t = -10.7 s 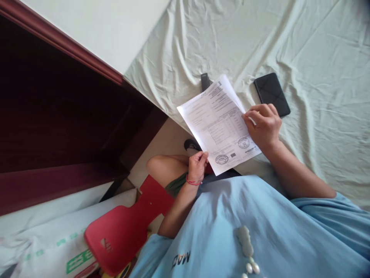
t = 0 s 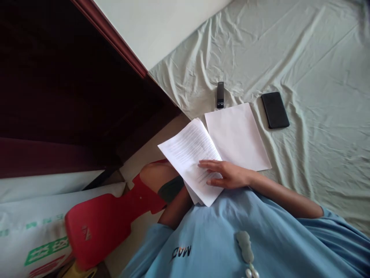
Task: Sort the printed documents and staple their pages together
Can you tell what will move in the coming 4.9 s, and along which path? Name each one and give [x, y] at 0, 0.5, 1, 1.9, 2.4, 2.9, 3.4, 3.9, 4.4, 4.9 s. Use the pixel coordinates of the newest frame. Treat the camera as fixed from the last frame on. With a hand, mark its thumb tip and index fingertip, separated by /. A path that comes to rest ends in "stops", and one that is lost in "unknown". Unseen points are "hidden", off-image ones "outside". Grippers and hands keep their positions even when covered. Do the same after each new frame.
stamped printed forms: [195, 158] [194, 157] [223, 156] [228, 143] [238, 99] [235, 96] [229, 128] [234, 137] [239, 142] [240, 143]
right hand: [207, 184]/[196, 166] [215, 189]/[196, 172] [259, 164]/[264, 154] [236, 138]/[235, 139] [252, 112]/[245, 100] [249, 105]/[240, 95] [245, 121]/[238, 126] unknown

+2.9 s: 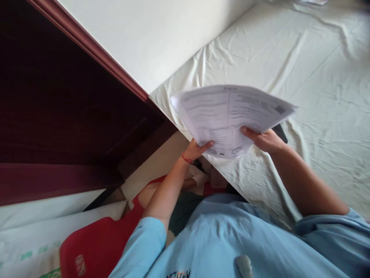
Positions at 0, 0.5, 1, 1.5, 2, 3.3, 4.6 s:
stamped printed forms: [229, 120] [226, 148] [231, 158] [236, 165] [238, 165] [233, 167] [237, 156]
left hand: [212, 142]/[212, 134] [206, 144]/[212, 151] [207, 142]/[213, 147] [211, 147]/[220, 151] [213, 148]/[222, 154] [209, 145]/[217, 149] [214, 137]/[210, 137]
right hand: [242, 130]/[233, 119] [241, 142]/[235, 145] unknown

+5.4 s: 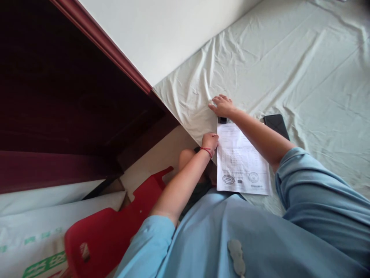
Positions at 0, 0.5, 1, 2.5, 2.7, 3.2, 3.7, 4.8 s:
right hand: [209, 105]/[210, 100] [209, 108]/[209, 104] [209, 108]/[208, 104] [220, 129]/[220, 134] [220, 128]/[219, 133] [219, 126]/[218, 131] [215, 131]/[216, 136] [229, 118]/[232, 124]

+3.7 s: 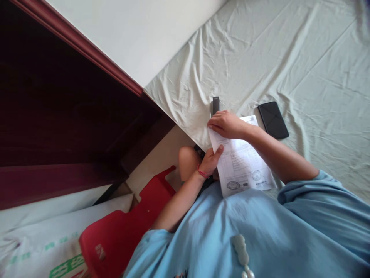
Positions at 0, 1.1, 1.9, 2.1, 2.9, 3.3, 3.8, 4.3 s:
stamped printed forms: [240, 156] [234, 149] [222, 155] [223, 155] [245, 145] [248, 147] [270, 165] hidden
stack of printed text pages: hidden hidden hidden hidden [194, 154] [178, 129] [232, 150] [219, 155]
left hand: [224, 146]/[229, 151] [216, 153]/[221, 157] [205, 158]/[208, 158] [210, 159]/[211, 161] [180, 159]/[182, 160] [160, 151]/[161, 148] [218, 154]/[212, 148] [210, 154]/[209, 152]
right hand: [208, 126]/[210, 131] [221, 111]/[225, 117] [246, 139]/[247, 147] [238, 142]/[241, 143] [261, 133]/[265, 140] [260, 133]/[259, 128] [249, 142]/[255, 145] [279, 133]/[286, 140]

